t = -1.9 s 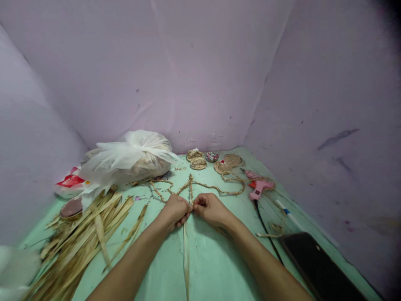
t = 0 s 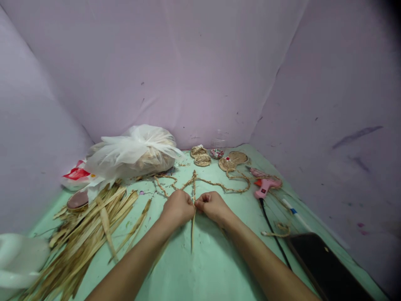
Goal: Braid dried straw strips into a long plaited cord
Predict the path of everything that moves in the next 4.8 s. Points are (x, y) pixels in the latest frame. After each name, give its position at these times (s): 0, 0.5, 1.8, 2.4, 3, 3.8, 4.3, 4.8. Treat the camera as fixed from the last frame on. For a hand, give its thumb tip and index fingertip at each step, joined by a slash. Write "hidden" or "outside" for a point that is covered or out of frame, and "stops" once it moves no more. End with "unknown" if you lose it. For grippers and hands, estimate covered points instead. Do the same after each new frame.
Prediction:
wide pale straw strip: (107, 229) (107, 229) (107, 229) (107, 229) (107, 229) (87, 232) (99, 227) (99, 227)
right hand: (197, 206)/(198, 209) (197, 206)/(197, 207) (196, 226)/(192, 224) (196, 207)/(197, 209) stops

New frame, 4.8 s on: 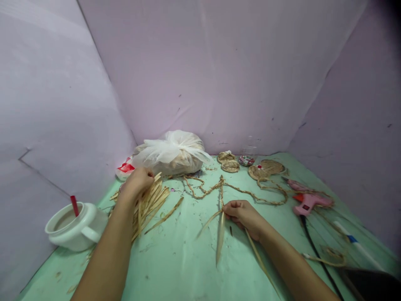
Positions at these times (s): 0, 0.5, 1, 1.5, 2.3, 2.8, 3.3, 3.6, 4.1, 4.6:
long thin straw strip: hidden (172, 205) (200, 231) (205, 237) (213, 245) (227, 249) (186, 215) (249, 244) (254, 240) hidden

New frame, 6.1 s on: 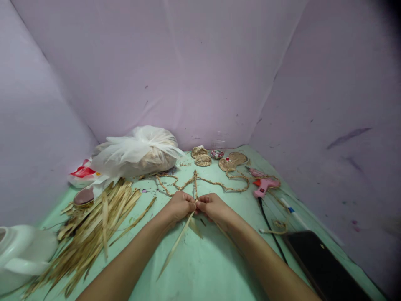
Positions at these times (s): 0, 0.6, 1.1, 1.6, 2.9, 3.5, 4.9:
long thin straw strip: (177, 242) (176, 240) (161, 218) (184, 236) hidden (180, 236) (183, 242)
left hand: (197, 208)/(197, 212) (189, 207)/(189, 211) (205, 224)/(205, 228) (193, 200)/(192, 196) (193, 209)/(194, 211) stops
right hand: (196, 206)/(197, 212) (196, 205)/(196, 206) (196, 199)/(194, 204) (193, 200)/(189, 202) (193, 201)/(192, 209) (193, 204)/(196, 210) (200, 201)/(198, 205)

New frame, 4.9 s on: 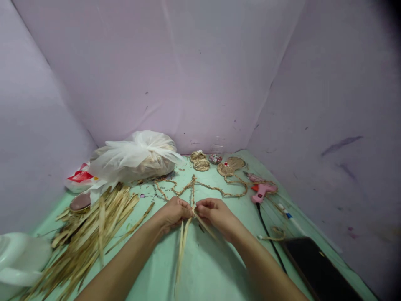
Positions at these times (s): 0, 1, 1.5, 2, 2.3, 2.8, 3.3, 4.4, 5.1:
long thin straw strip: (181, 249) (156, 222) (225, 245) (154, 225) (176, 229) (216, 237) (225, 255) (222, 249) (220, 249)
right hand: (198, 206)/(196, 210) (198, 217)/(197, 218) (196, 215)/(198, 219) (202, 221)/(200, 222) (197, 228)/(194, 231) (198, 214)/(195, 215) (197, 220)/(196, 221) (196, 220)/(197, 219) (196, 241)/(194, 241)

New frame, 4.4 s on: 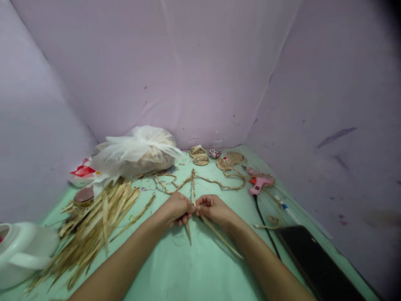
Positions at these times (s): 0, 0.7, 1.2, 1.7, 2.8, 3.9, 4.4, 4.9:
braided straw cord: (193, 188) (194, 189) (192, 191) (192, 194) (193, 196) (192, 197) (192, 196) (191, 192)
long thin straw strip: (219, 235) (218, 237) (217, 238) (182, 258) (144, 236) stops
left hand: (196, 210)/(194, 214) (194, 212)/(193, 212) (194, 212)/(190, 213) (191, 216)/(188, 218) (195, 218)/(194, 220) (195, 220)/(191, 219) (191, 223)/(190, 223) (195, 220)/(196, 220)
right hand: (196, 211)/(197, 210) (196, 230)/(193, 229) (197, 208)/(195, 212) (195, 214)/(195, 217) (199, 214)/(198, 216) (201, 209)/(200, 213) (196, 217)/(198, 220) (196, 217)/(197, 217)

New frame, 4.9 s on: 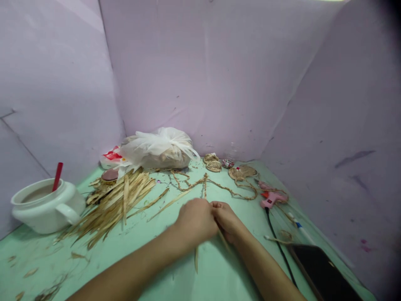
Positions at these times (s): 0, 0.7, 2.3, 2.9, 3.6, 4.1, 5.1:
braided straw cord: (205, 188) (203, 191) (221, 193) (205, 189) stops
long thin straw strip: (169, 203) (169, 203) (161, 205) (254, 224) (242, 224) (243, 226) (238, 248)
right hand: (207, 213)/(208, 213) (209, 211)/(206, 215) (180, 190)/(181, 191) (218, 202)/(220, 207) (211, 213)/(210, 211) (212, 215)/(212, 214) (208, 218)/(208, 216)

